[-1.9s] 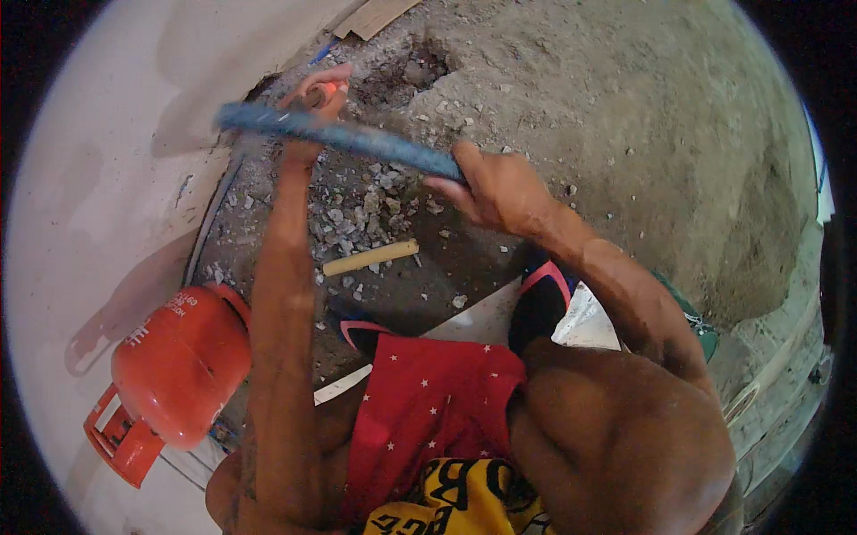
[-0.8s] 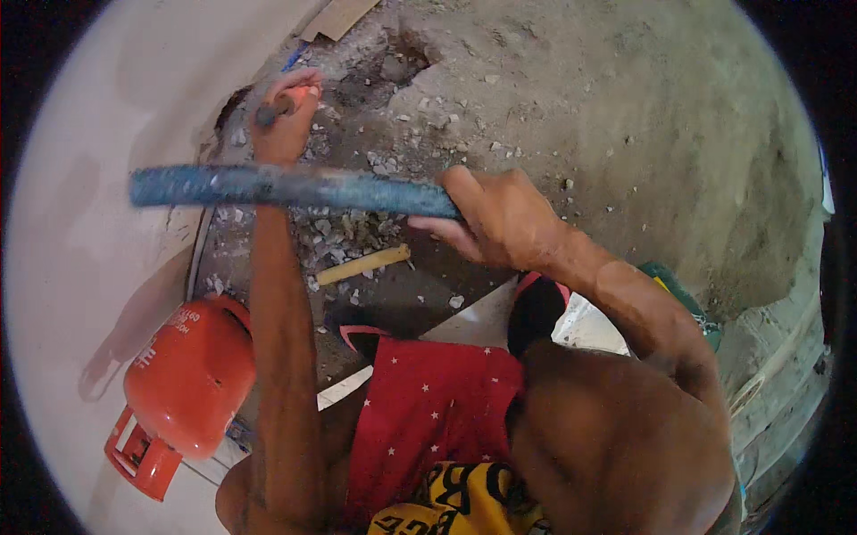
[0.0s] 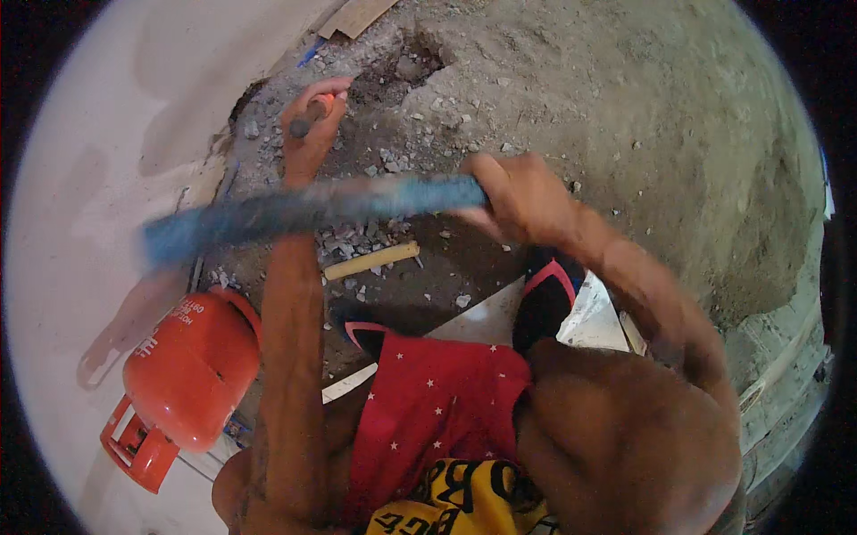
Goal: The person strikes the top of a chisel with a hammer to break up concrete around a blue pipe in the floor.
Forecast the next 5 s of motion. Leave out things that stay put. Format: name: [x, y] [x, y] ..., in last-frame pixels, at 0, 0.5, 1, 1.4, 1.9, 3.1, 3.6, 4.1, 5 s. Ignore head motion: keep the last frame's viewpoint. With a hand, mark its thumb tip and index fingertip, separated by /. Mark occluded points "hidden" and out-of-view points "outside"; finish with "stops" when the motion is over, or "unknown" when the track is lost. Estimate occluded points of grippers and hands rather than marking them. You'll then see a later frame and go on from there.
blue metal pipe used as a hammer: [348, 202] [354, 152] [366, 139] [337, 145] [361, 149] [374, 133] [329, 232] [329, 152] [493, 70]
left hand: [334, 96]/[335, 83] [334, 96]/[336, 86] [342, 93]/[339, 80] [335, 94]/[332, 78] [344, 92]/[338, 75] [344, 93]/[325, 72] [344, 88]/[329, 69] [334, 102]/[325, 83] [319, 80]/[297, 78]
right hand: [447, 200]/[476, 170] [436, 193]/[466, 165] [430, 185]/[457, 159] [419, 180]/[448, 154] [437, 185]/[461, 162] [441, 166]/[462, 140] [435, 178]/[454, 150] [421, 175]/[445, 145] [508, 132]/[539, 133]

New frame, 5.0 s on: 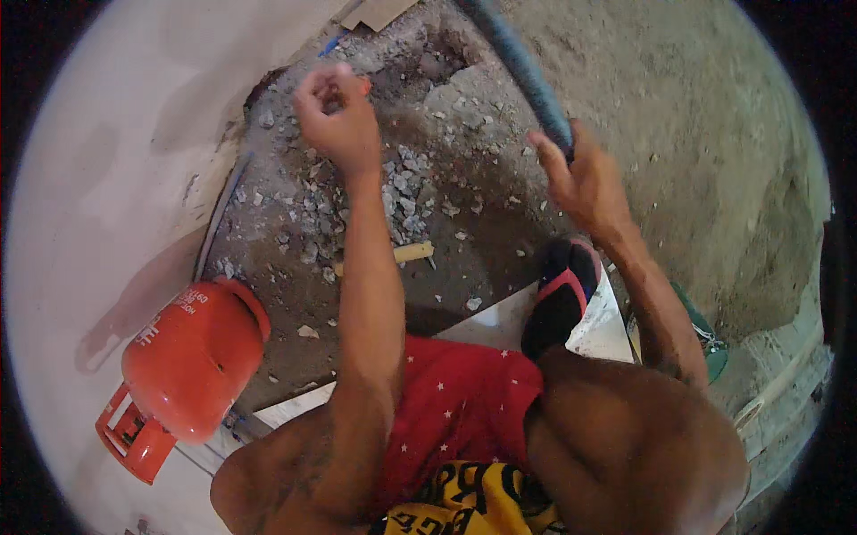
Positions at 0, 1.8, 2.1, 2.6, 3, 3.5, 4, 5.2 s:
blue metal pipe used as a hammer: [526, 75] [529, 116] [528, 123] [512, 122] [466, 98] [411, 77] [399, 70] [355, 72]
steel chisel with orange grip: [348, 91] [364, 79] [339, 60] [351, 69] [340, 64] [350, 76] [336, 74] [352, 76]
left hand: [351, 69]/[328, 65] [386, 82]/[368, 70] [357, 44]/[328, 47] [377, 66]/[361, 45] [367, 71]/[356, 60] [376, 78]/[362, 69] [364, 73]/[349, 66] [370, 81]/[358, 76]
right hand: [538, 138]/[566, 141] [564, 193]/[585, 198] [562, 198]/[583, 205] [548, 195]/[571, 200] [510, 172]/[545, 176] [463, 149]/[503, 130] [407, 146]/[454, 109] [409, 146]/[452, 113]

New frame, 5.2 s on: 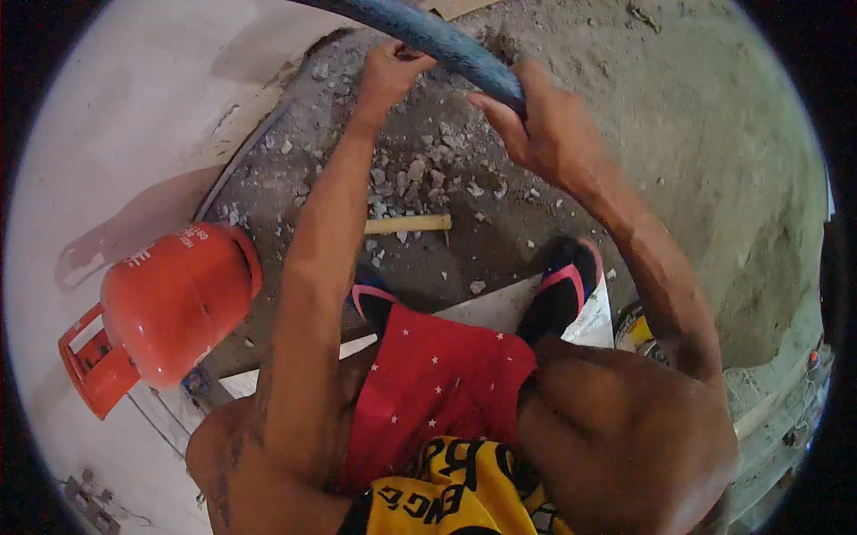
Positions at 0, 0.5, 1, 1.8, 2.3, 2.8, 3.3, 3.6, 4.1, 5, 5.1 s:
blue metal pipe used as a hammer: [435, 37] [446, 56] [476, 40] [582, 127] [574, 172] [486, 59] [479, 112] [483, 32] [473, 146] [361, 39] [466, 51]
steel chisel with orange grip: [407, 52] [401, 51] [407, 47] [424, 14] [423, 14] [422, 42] [416, 46] [415, 36] [410, 51] stops
left hand: [423, 60]/[412, 54] [431, 54]/[424, 48] [432, 56]/[425, 44] [440, 4]/[431, 1] [432, 4]/outside [438, 27]/outside [446, 5]/outside [427, 1]/outside [415, 46]/[406, 33] [407, 66]/[405, 51] [428, 67]/[430, 57]
right hand: [466, 109]/[505, 94] [502, 111]/[531, 97] [507, 100]/[535, 93] [592, 190]/[605, 204] [605, 221]/[623, 220] [544, 76]/[554, 59] [538, 105]/[548, 81] [534, 56]/[548, 32] [536, 160]/[553, 132] [503, 92]/[527, 59] [526, 89]/[549, 69]

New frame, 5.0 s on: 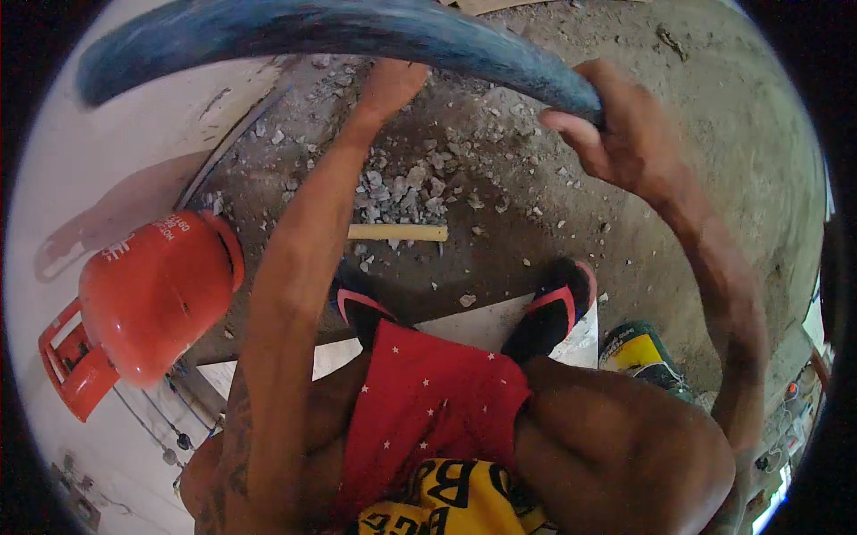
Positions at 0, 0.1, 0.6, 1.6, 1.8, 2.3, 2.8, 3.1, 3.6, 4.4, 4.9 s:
blue metal pipe used as a hammer: [402, 29] [505, 60] [464, 42] [569, 99] [560, 88] [542, 63] [543, 50] [576, 54] [516, 49] [549, 68] [536, 71]
steel chisel with orange grip: [446, 53] [446, 53] [423, 50] [436, 41] [439, 31] [439, 24] [442, 21] [450, 27] [453, 36] [453, 36] [464, 45]
left hand: [437, 63]/[437, 47] [458, 67]/[460, 57] [443, 64]/[444, 46] [452, 22]/[426, 44] [458, 14]/[433, 28] [463, 3]/[450, 26] [474, 21]/[459, 12] [469, 31]/[460, 25] [475, 44]/[466, 39] [480, 47]/[470, 20] [488, 47]/[477, 37]
right hand: [546, 117]/[576, 86] [561, 112]/[588, 95] [543, 106]/[571, 89] [587, 169]/[603, 188] [578, 151]/[596, 172] [556, 106]/[572, 130] [559, 96]/[580, 117] [581, 103]/[596, 129] [548, 109]/[576, 119] [547, 123]/[570, 137] [553, 129]/[573, 149]

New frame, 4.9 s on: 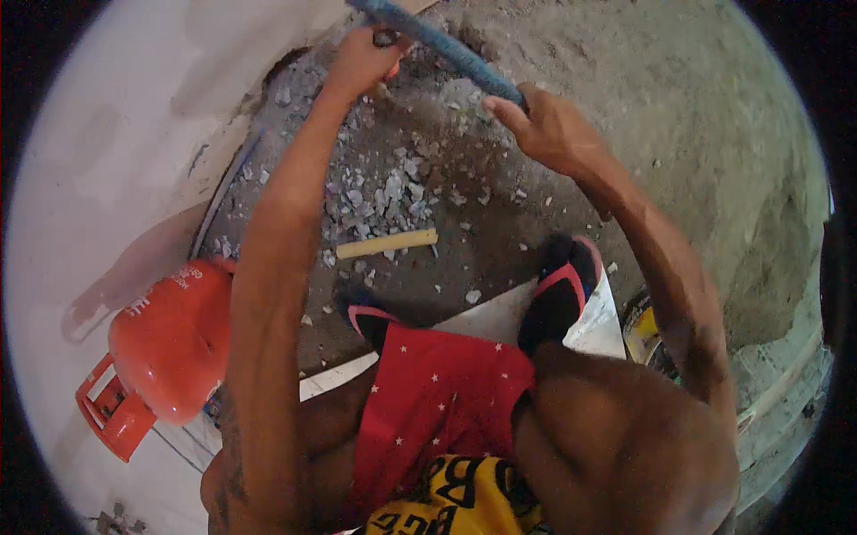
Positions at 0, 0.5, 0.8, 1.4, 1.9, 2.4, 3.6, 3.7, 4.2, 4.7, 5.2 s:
blue metal pipe used as a hammer: [455, 53] [499, 85] [495, 90] [525, 76] [508, 59] [572, 24] [538, 67] [540, 69] [459, 64] [455, 63] [440, 67]
steel chisel with orange grip: [387, 51] [371, 52] [359, 68] [408, 27] [429, 30] [431, 29] [402, 25] [378, 28] [360, 47] [368, 43] [362, 37]
left hand: [410, 45]/[398, 39] [380, 37]/[385, 42] [353, 35]/[364, 35] [436, 4]/[412, 30] [451, 34]/[439, 36] [443, 35]/[433, 12] [427, 35]/[415, 24] [405, 31]/[394, 24] [384, 55]/[382, 39] [387, 42]/[362, 60] [370, 31]/[335, 20]
right hand: [489, 106]/[523, 119] [539, 151]/[562, 172] [536, 155]/[560, 174] [552, 149]/[565, 171] [516, 123]/[539, 140] [518, 100]/[538, 115] [534, 134]/[548, 159] [538, 135]/[550, 162] [491, 135]/[523, 134] [489, 119]/[520, 121] [486, 128]/[516, 122]

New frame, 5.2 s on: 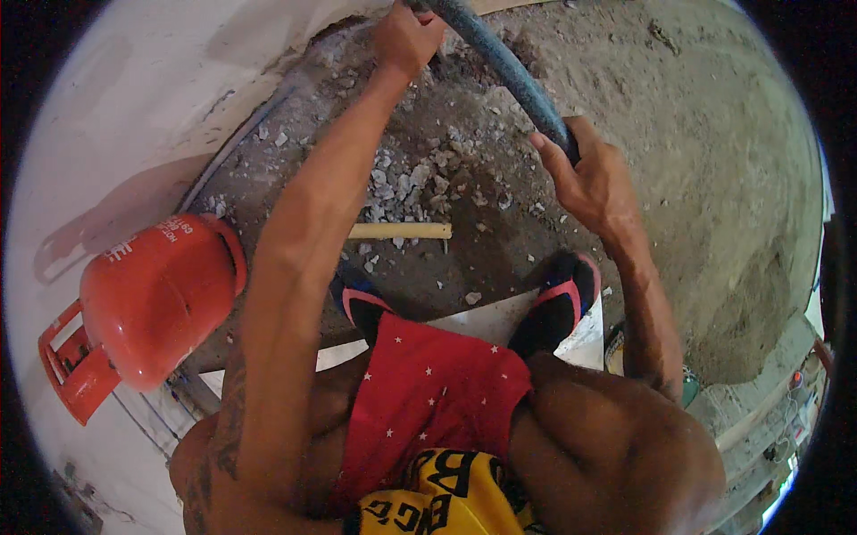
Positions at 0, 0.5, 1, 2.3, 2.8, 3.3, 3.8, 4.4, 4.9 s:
blue metal pipe used as a hammer: [512, 72] [521, 74] [535, 85] [514, 51] [507, 41] [524, 21] outside [682, 50] [523, 68]
steel chisel with orange grip: [426, 24] [402, 24] [425, 20] [446, 29] [440, 24] [439, 24] [463, 26] [469, 25] [462, 27]
left hand: [436, 21]/[403, 1] [384, 10]/[394, 17] [427, 15]/[411, 19] [461, 46]/[455, 30] [471, 41]/[463, 26] [468, 39]/[460, 31] [475, 47]/[456, 44] [483, 52]/[475, 34] [492, 55]/[483, 39]
right hand: [542, 139]/[564, 141] [546, 134]/[567, 142] [559, 147]/[582, 155] [540, 111]/[572, 118] [545, 120]/[577, 116] [543, 100]/[576, 109] [585, 89]/[600, 96] [574, 100]/[595, 103] [553, 118]/[574, 123]

